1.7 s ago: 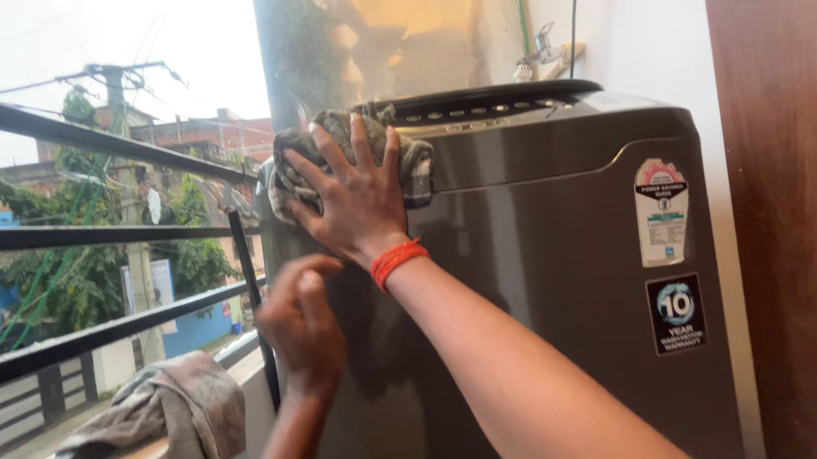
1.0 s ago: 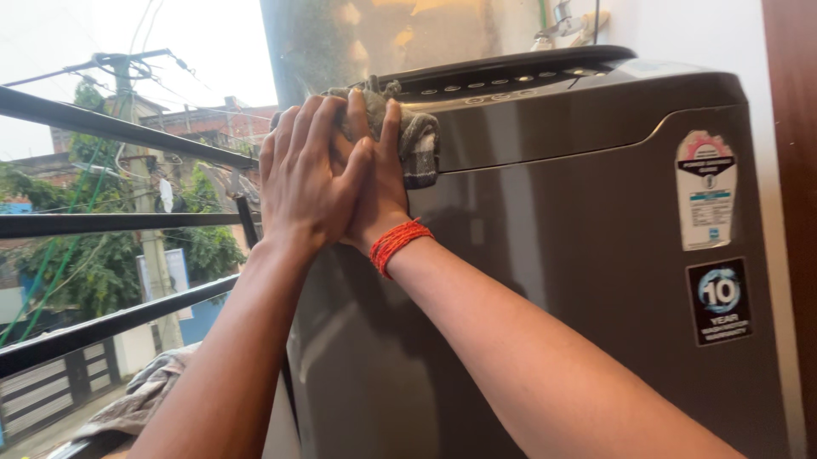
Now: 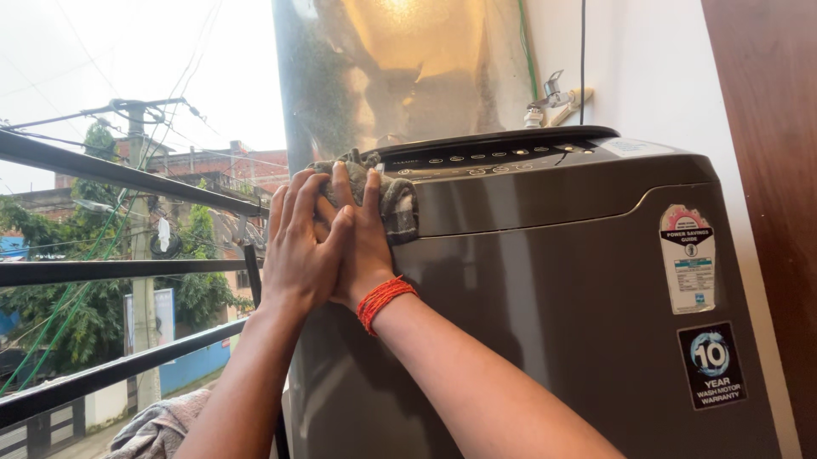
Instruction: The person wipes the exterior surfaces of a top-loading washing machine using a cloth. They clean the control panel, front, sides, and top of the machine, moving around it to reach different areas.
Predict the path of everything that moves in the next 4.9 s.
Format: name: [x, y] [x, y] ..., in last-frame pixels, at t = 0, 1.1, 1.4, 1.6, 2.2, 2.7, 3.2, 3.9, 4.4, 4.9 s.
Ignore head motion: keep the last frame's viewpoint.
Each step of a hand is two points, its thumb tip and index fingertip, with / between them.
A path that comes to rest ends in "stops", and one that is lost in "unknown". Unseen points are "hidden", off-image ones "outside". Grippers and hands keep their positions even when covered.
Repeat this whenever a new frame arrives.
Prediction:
grey-green checked cloth: [355, 204] [313, 248] [305, 263] [311, 284] [320, 439] outside [394, 341] [557, 178] [553, 178] [590, 175]
left hand: [348, 214]/[319, 175] [308, 278]/[257, 241] [301, 297]/[250, 263] [306, 323]/[255, 289] outside outside [427, 390]/[362, 345] [503, 209]/[471, 152] [500, 210]/[462, 149] [505, 205]/[460, 147]
right hand: [299, 261]/[292, 195] [284, 342]/[251, 281] [277, 355]/[246, 300] [278, 375]/[250, 323] outside outside [383, 432]/[337, 374] [496, 191]/[508, 146] [498, 199]/[504, 147] [531, 189]/[541, 140]

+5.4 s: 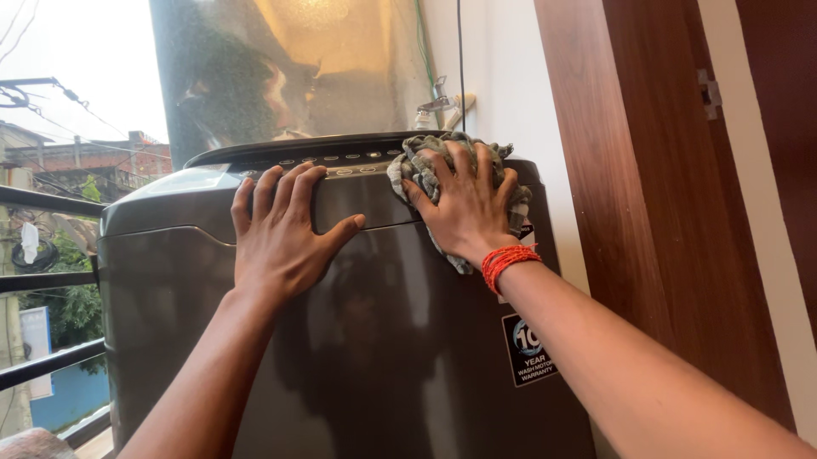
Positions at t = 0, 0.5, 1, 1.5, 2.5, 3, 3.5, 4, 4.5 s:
grey-green checked cloth: [460, 189] [478, 186] [497, 163] [508, 175] [528, 186] [456, 193] [400, 183] [396, 195] [397, 187]
left hand: [362, 222]/[315, 167] [365, 220]/[315, 166] [367, 221]/[319, 168] [363, 220]/[317, 168] [358, 215]/[311, 168] [344, 213]/[312, 164] [327, 207]/[309, 164] [325, 207]/[307, 172] [242, 223]/[207, 173]
right hand: [407, 188]/[427, 155] [427, 174]/[450, 154] [456, 138]/[483, 124] [471, 143]/[497, 139] [511, 160]/[536, 158] [404, 197]/[437, 155] [347, 198]/[362, 156] [333, 189]/[362, 165] [323, 176]/[358, 156]

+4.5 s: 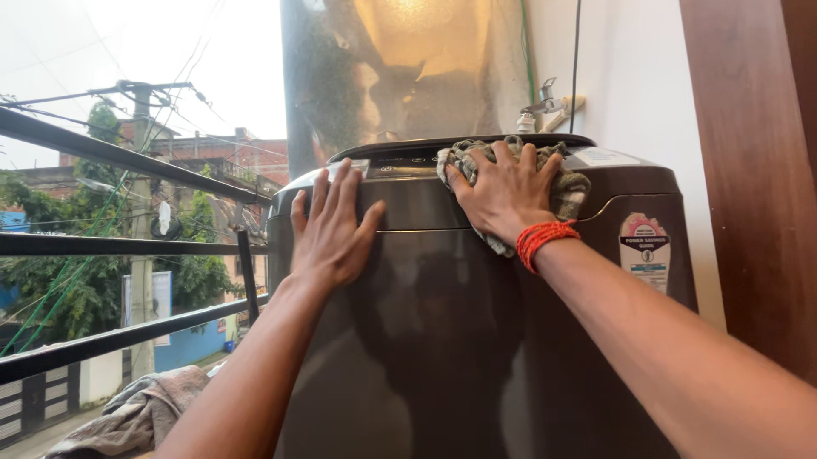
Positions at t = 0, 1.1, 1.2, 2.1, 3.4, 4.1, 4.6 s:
grey-green checked cloth: [513, 185] [429, 187] [423, 187] [361, 184] [296, 220] [314, 356] [379, 308]
left hand: [382, 205]/[356, 162] [312, 205]/[289, 171] [301, 205]/[279, 177] [254, 230]/[234, 212] [259, 262]/[246, 231] [307, 428]/[291, 410] [393, 373]/[369, 366]
right hand: [449, 170]/[477, 154] [363, 168]/[395, 162] [361, 168]/[391, 165] [284, 183]/[323, 164] [269, 250]/[264, 241] [290, 425]/[264, 387] [368, 391]/[335, 347]

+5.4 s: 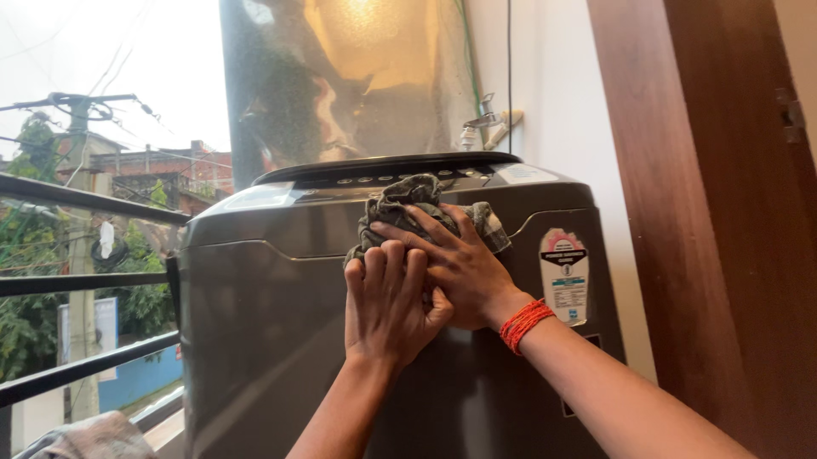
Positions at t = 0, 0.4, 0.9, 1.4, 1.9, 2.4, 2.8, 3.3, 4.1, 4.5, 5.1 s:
grey-green checked cloth: [424, 227] [500, 211] [557, 201] [575, 202] [596, 245] [598, 281] [600, 250] [623, 282] [656, 390] [660, 458] outside
left hand: [435, 291]/[414, 275] [498, 259]/[482, 229] [537, 236]/[531, 195] [541, 239]/[531, 190] [538, 242]/[533, 194] [539, 245]/[534, 197] [543, 244]/[538, 195] [577, 253]/[582, 207] outside/[702, 430] outside outside
right hand: [408, 294]/[382, 256] [474, 254]/[461, 220] [514, 235]/[515, 181] [529, 195]/[561, 162] [579, 235]/[613, 225] [577, 276]/[610, 265] [581, 237]/[621, 221] [603, 280]/[649, 260] [601, 398]/[650, 385] outside/[659, 458] outside

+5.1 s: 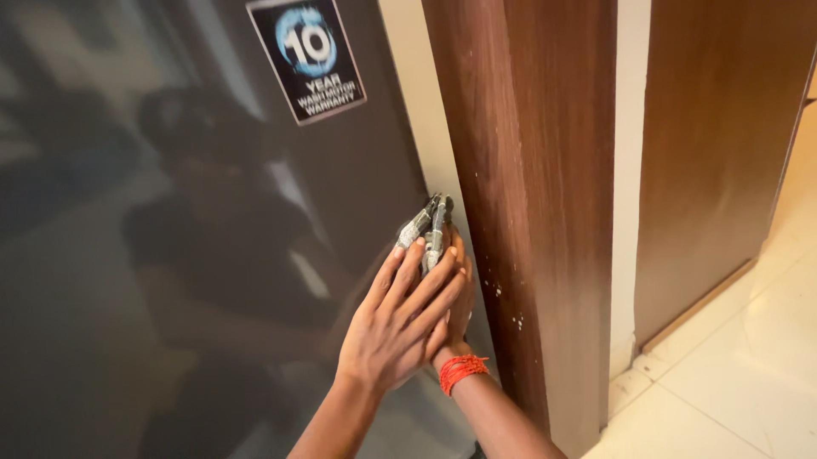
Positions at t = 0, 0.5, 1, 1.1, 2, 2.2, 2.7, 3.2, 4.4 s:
grey-green checked cloth: [429, 236] [450, 304] [467, 340] [471, 345] [474, 384] [459, 369] [397, 366] [321, 438] outside
left hand: [445, 317]/[457, 265] [463, 381]/[477, 334] [480, 411]/[488, 369] [484, 416]/[489, 375] [486, 435]/[485, 406] outside/[432, 417] outside outside outside
right hand: [411, 273]/[440, 246] [439, 332]/[461, 306] [458, 364]/[476, 340] [459, 373]/[482, 347] [463, 392]/[458, 372] [431, 372]/[466, 352] [343, 388]/[393, 332] outside outside

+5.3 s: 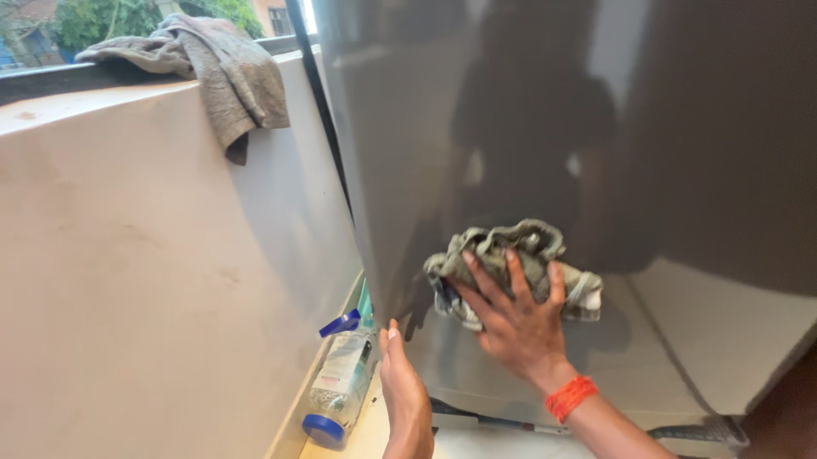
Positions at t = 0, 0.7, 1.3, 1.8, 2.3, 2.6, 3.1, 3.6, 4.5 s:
grey-green checked cloth: [511, 273] [479, 315] [438, 225] [423, 319] [454, 361] [477, 362] [538, 378] [607, 389] [751, 436]
left hand: [390, 333]/[387, 325] [365, 339]/[376, 348] [353, 351]/[369, 346] [362, 351]/[378, 350] [421, 363]/[428, 373] [446, 368]/[455, 377] [508, 381]/[520, 391] [585, 395]/[600, 408] [592, 406]/[588, 408]
right hand: [479, 322]/[450, 280] [482, 344]/[435, 322] [416, 260]/[380, 239] [414, 352]/[384, 333] [471, 405]/[433, 389] [503, 407]/[461, 395] [560, 428]/[517, 406] [635, 450]/[598, 426] [779, 442]/[790, 398]

